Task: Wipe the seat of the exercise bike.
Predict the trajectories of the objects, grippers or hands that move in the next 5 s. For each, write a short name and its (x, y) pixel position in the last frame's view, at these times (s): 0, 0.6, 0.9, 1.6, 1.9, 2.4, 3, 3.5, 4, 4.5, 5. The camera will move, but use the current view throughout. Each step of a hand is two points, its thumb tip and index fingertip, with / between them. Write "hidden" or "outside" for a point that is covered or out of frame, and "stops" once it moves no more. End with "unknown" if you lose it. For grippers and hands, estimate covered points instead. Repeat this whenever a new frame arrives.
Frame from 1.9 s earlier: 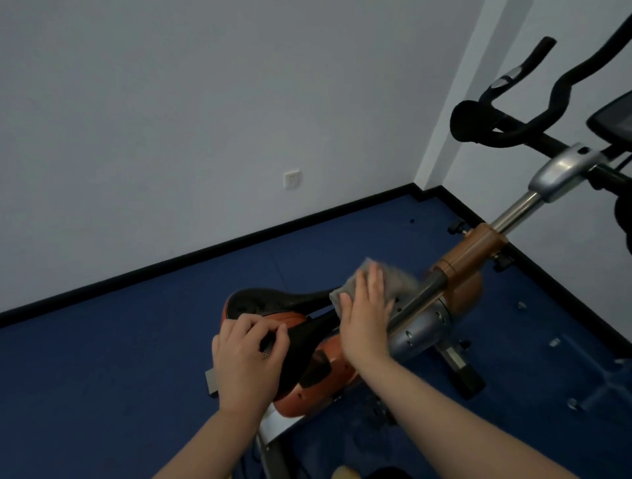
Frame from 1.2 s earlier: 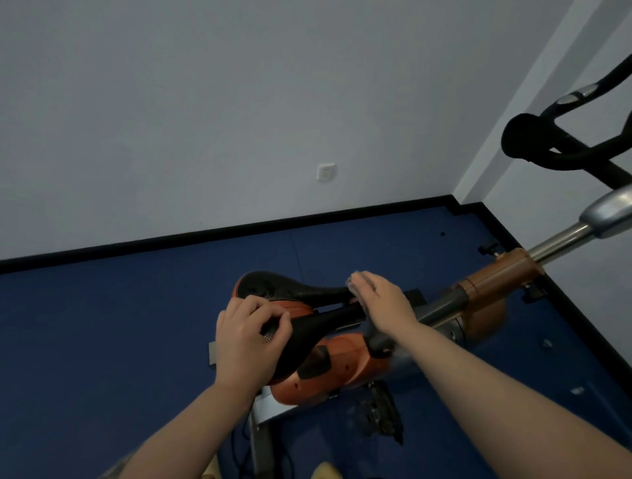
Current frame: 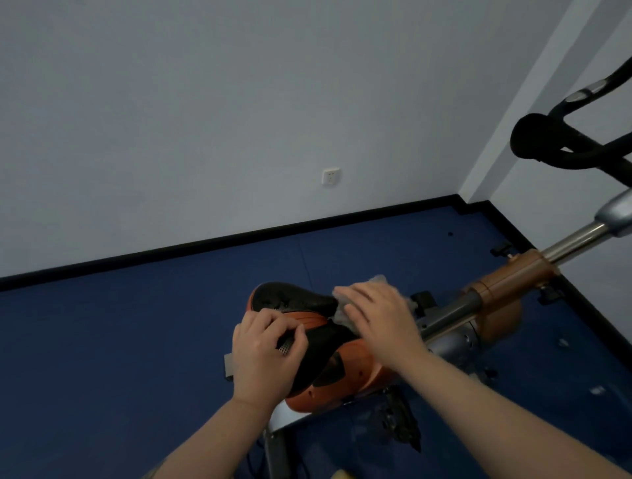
grey cleaning cloth: (363, 301) (377, 299) (351, 299) (321, 305) (314, 300) (293, 297) (255, 297) (253, 310) (256, 298) (271, 296) (247, 300)
left hand: (299, 325)/(299, 332) (299, 325)/(298, 332) (293, 325)/(294, 332) (293, 336)/(272, 324) (295, 342)/(288, 329) (291, 353)/(288, 339) (286, 359)/(293, 353) (286, 353)/(297, 344) (285, 350)/(272, 326) (303, 327)/(258, 297) (301, 328)/(274, 316)
right hand: (351, 299)/(342, 293) (358, 302)/(354, 289) (321, 303)/(316, 292) (293, 308)/(293, 276) (287, 294)/(286, 277) (277, 289)/(272, 270) (240, 297)/(244, 299) (239, 311)/(237, 311) (259, 308)/(238, 294) (272, 301)/(250, 287) (242, 285)/(245, 306)

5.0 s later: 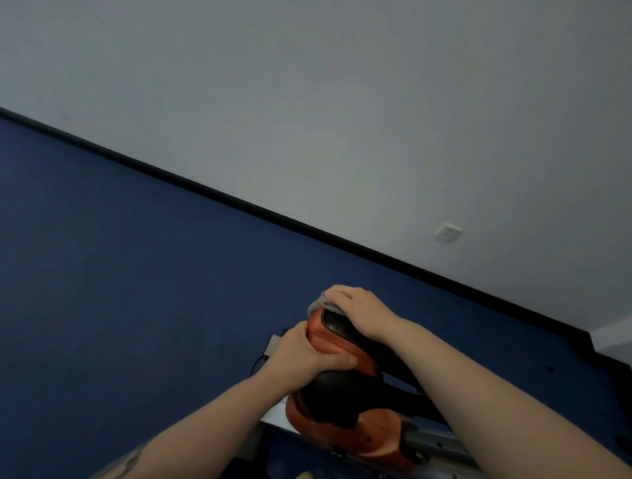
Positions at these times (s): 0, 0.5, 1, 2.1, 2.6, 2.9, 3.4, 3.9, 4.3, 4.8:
grey cleaning cloth: (323, 304) (325, 315) (322, 313) (398, 356) (371, 333) (365, 328) (376, 349) (370, 371) (389, 388) (426, 402)
left hand: (355, 364)/(335, 333) (347, 369)/(341, 353) (342, 374)/(342, 361) (335, 373)/(347, 294) (322, 370)/(347, 291) (320, 371)/(346, 288) (316, 339)/(350, 301) (322, 347)/(350, 308) (329, 345)/(355, 310) (354, 354)/(366, 319)
right hand: (326, 288)/(318, 308) (310, 306)/(304, 312) (303, 300)/(303, 299) (374, 338)/(385, 319) (359, 329)/(367, 302) (354, 322)/(364, 295) (359, 350)/(364, 332) (332, 360)/(380, 362) (369, 369)/(418, 408) (419, 382)/(461, 428)

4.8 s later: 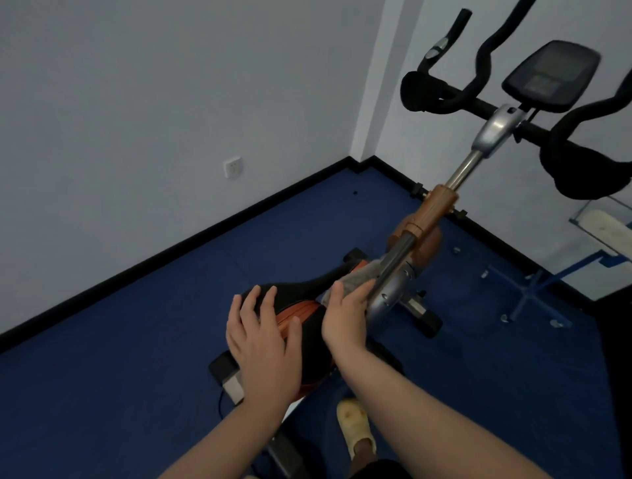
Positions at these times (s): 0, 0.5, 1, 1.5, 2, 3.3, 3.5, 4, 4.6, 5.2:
grey cleaning cloth: (351, 284) (355, 266) (327, 282) (321, 286) (295, 295) (247, 329) (248, 332) (244, 319) (289, 283) (298, 292)
left hand: (294, 317)/(272, 287) (286, 314)/(273, 289) (289, 318)/(271, 290) (283, 323)/(265, 296) (301, 332)/(242, 322) (301, 348)/(280, 361) (300, 347)/(279, 359) (303, 351)/(278, 357) (299, 350)/(271, 352) (276, 334)/(248, 309)
right hand: (338, 280)/(374, 273) (333, 275)/(319, 267) (322, 285)/(295, 268) (311, 285)/(284, 278) (280, 295)/(248, 282) (214, 343)/(236, 354) (214, 340)/(231, 353) (244, 339)/(228, 348) (270, 287)/(256, 275) (300, 307)/(272, 284)

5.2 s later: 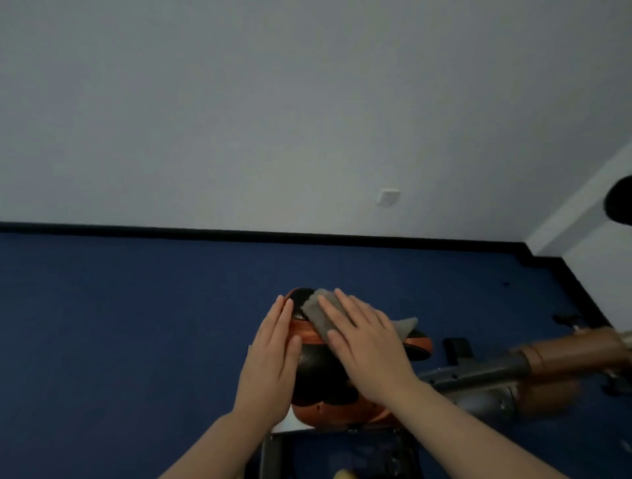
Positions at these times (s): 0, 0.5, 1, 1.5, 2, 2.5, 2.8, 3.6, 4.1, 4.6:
grey cleaning cloth: (341, 316) (398, 332) (348, 331) (343, 344) (341, 352) (411, 346) (412, 339) (386, 333) (354, 323) (297, 310)
left hand: (297, 333)/(291, 298) (306, 332)/(305, 289) (286, 328)/(300, 293) (282, 325)/(299, 296) (284, 323)/(304, 294) (320, 321)/(326, 292) (321, 320)/(326, 294) (314, 309)/(324, 292) (304, 323)/(283, 293) (310, 353)/(283, 328)
right hand: (332, 329)/(325, 295) (375, 328)/(382, 299) (319, 348)/(347, 322) (323, 346)/(368, 340) (314, 345)/(366, 355) (390, 337)/(431, 360) (388, 320)/(395, 311) (366, 306)/(370, 329) (343, 292)/(343, 305) (287, 302)/(278, 288)

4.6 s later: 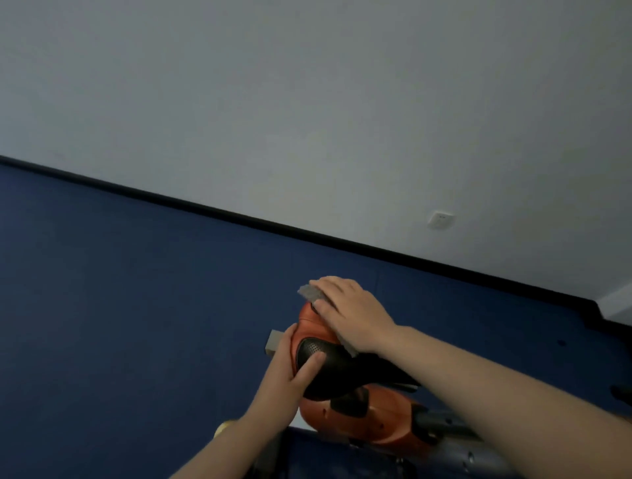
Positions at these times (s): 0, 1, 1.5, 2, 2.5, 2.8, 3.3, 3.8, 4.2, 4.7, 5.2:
grey cleaning cloth: (324, 306) (317, 311) (348, 293) (358, 313) (405, 343) (408, 349) (365, 341) (373, 351) (364, 352) (452, 347) (405, 341)
left hand: (328, 349)/(308, 319) (327, 356)/(316, 338) (329, 362)/(302, 294) (325, 373)/(323, 279) (342, 303)/(360, 290) (344, 306)/(364, 295) (334, 302)/(355, 296) (332, 299)/(355, 296) (333, 296)/(355, 294) (333, 296)/(356, 294) (333, 293)/(346, 283)
right hand: (316, 296)/(311, 282) (299, 292)/(301, 307) (353, 286)/(347, 288) (348, 294)/(343, 283) (366, 311)/(368, 307) (373, 324)/(396, 312) (354, 340)/(376, 328) (355, 343)/(401, 371) (342, 343)/(389, 376) (450, 347)/(457, 350) (379, 317)/(380, 324)

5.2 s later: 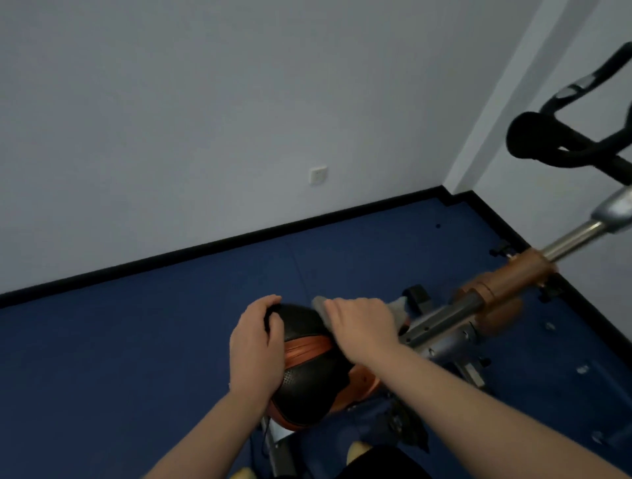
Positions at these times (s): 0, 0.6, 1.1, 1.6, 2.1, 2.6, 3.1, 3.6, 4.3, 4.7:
grey cleaning cloth: (357, 314) (287, 322) (255, 328) (253, 330) (254, 326) (271, 318) (304, 307) (259, 320) (253, 317) (277, 318)
left hand: (273, 314)/(280, 295) (297, 364)/(251, 328) (306, 379)/(279, 367) (305, 379)/(281, 369) (308, 384)/(271, 355) (311, 385)/(253, 317) (311, 390)/(251, 319) (310, 383)/(259, 326) (310, 386)/(285, 359) (311, 389)/(280, 350)
right hand: (326, 307)/(329, 311) (293, 328)/(271, 300) (252, 324)/(244, 325) (240, 375)/(217, 368) (247, 322)/(238, 317) (274, 307)/(269, 296) (301, 305)/(304, 301) (249, 330)/(240, 319) (240, 333)/(238, 335) (281, 315)/(264, 296)

